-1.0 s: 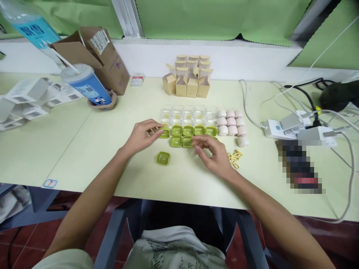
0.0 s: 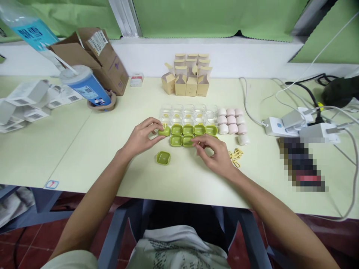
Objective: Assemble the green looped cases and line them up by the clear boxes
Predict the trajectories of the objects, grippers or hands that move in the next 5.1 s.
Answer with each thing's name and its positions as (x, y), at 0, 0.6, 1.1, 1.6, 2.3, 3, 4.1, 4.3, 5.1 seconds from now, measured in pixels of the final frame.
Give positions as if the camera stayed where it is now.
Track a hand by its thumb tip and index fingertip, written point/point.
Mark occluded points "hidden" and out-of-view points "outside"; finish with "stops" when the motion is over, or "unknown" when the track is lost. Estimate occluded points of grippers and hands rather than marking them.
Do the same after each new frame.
green plastic case: (163, 158) (163, 158) (163, 158) (163, 158) (163, 158) (163, 158) (183, 162) (183, 163) (184, 170)
small yellow loop: hidden hidden hidden hidden hidden hidden (217, 157) (190, 166) (187, 165)
left hand: (166, 136)/(164, 132) (166, 132)/(160, 119) (162, 125)/(157, 113) (161, 125)/(159, 111) (163, 106)/(161, 98) (163, 110)/(161, 100) (181, 168)/(187, 154) (182, 168)/(188, 156) (184, 170)/(192, 161)
right hand: (198, 145)/(190, 143) (198, 146)/(189, 148) (194, 153)/(185, 156) (194, 154)/(185, 156) (195, 154)/(187, 158) (206, 148)/(197, 150) (221, 160)/(215, 156) (195, 171)/(189, 172) (188, 169)/(179, 170)

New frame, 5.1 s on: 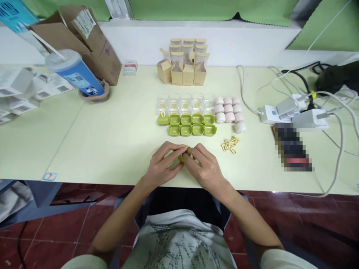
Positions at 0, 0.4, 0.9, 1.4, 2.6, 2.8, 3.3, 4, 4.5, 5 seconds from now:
green plastic case: (182, 156) (185, 151) (199, 127) (202, 140) (193, 139) (157, 136) (160, 132) (162, 129) stops
small yellow loop: (185, 151) (183, 151) (188, 127) (192, 137) (182, 134) (148, 133) (159, 127) (162, 123) stops
left hand: (183, 157)/(190, 146) (186, 156)/(188, 143) (191, 135)/(197, 124) (187, 136)/(192, 137) (177, 136)/(179, 135) (150, 138)/(151, 137) (158, 134)/(157, 126) (162, 134)/(160, 129) (162, 129)/(163, 122) (171, 120)/(181, 108)
right hand: (186, 155)/(178, 156) (183, 154)/(185, 142) (193, 134)/(195, 122) (196, 142)/(197, 134) (200, 138)/(193, 121) (208, 119)/(208, 114) (199, 126)/(196, 128) (196, 130)/(191, 133) (196, 131)/(191, 133) (206, 123)/(201, 125)

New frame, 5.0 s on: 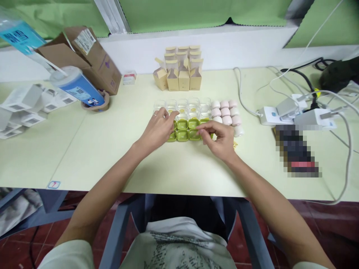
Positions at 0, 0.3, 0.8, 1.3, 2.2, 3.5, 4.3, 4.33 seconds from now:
green plastic case: (172, 136) (169, 149) (171, 167) (175, 170) (186, 130) (186, 131) (194, 132) (194, 132)
green plastic case: (170, 131) (171, 134) (171, 153) (168, 153) stops
small yellow loop: hidden hidden hidden (213, 152) hidden hidden (184, 128) (185, 128)
left hand: (168, 127)/(178, 116) (164, 139)/(174, 128) (175, 162)/(172, 162) (174, 178)/(173, 179) (186, 138)/(193, 122) (186, 139)/(191, 123) (183, 129)/(188, 123) (182, 127)/(187, 124)
right hand: (200, 131)/(196, 132) (216, 127)/(210, 127) (223, 151)/(218, 151) (216, 155)/(213, 156) (190, 131)/(188, 135) (190, 133)/(185, 139) (189, 132)/(195, 125) (189, 133)/(195, 125)

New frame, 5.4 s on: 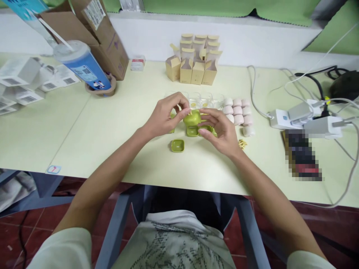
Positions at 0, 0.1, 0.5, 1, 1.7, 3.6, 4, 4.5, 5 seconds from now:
green plastic case: (192, 118) (191, 123) (185, 110) (178, 118) (178, 119) stops
green plastic case: (178, 146) (178, 146) (178, 146) (178, 146) (178, 146) (178, 146) (184, 148) (191, 152) (192, 155)
small yellow loop: (190, 112) (191, 116) (183, 105) hidden hidden (181, 114) stops
left hand: (193, 113)/(187, 115) (193, 113)/(187, 114) (171, 124)/(171, 114) (170, 129)/(168, 119) (171, 130)/(171, 119) (174, 136)/(175, 130) (187, 154)/(193, 149) (192, 160)/(198, 148) (190, 164)/(199, 140)
right hand: (199, 132)/(198, 115) (193, 129)/(194, 117) (187, 114)/(184, 103) (181, 121)/(173, 112) (186, 119)/(177, 119) (229, 145)/(227, 145) (228, 155)/(223, 153) (205, 150)/(202, 149) (195, 156)/(193, 160)

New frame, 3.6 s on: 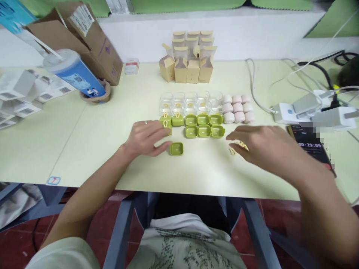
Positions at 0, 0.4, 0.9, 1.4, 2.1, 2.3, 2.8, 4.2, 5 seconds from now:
green plastic case: (176, 149) (183, 151) (190, 154) (191, 158) (188, 156) (186, 153) (187, 150) (199, 145) (199, 153)
small yellow loop: hidden hidden (202, 153) hidden hidden hidden hidden (191, 142) (189, 149)
left hand: (171, 139)/(171, 132) (186, 157)/(191, 151) (191, 163)/(197, 150) (189, 168)/(197, 141) (188, 170)/(193, 139) (187, 167)/(191, 138) (187, 162)/(188, 134) (190, 153)/(191, 133) (189, 147)/(183, 150)
right hand: (229, 145)/(228, 145) (229, 155)/(224, 153) (204, 153)/(199, 152) (194, 159)/(192, 163) (191, 162)/(194, 166) (189, 161)/(189, 165) (194, 157)/(188, 157) (193, 152)/(196, 140) (192, 154)/(194, 147)

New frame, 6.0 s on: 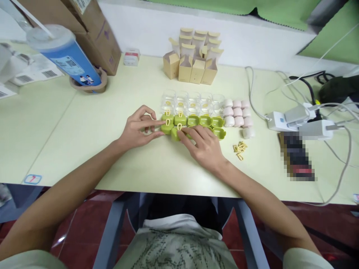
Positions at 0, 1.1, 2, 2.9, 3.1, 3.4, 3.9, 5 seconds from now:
green plastic case: hidden (191, 132) (191, 138) (188, 157) stops
green plastic case: (193, 120) (192, 120) (194, 126) (191, 142) (190, 141) (193, 143) (193, 143) (188, 138)
small yellow loop: hidden hidden hidden hidden hidden (235, 149) (216, 131) (197, 141)
left hand: (165, 136)/(164, 125) (167, 136)/(164, 117) (164, 131)/(164, 116) (188, 140)/(191, 144) (186, 141)/(191, 145) (187, 145)/(190, 148) (187, 142)/(188, 145) (191, 147)/(197, 129)
right hand: (186, 136)/(176, 134) (194, 129)/(189, 128) (197, 128)/(191, 132) (242, 120)/(239, 124) (243, 146)/(239, 145) (236, 152)/(232, 148) (216, 131)/(213, 128) (199, 145)/(197, 145)

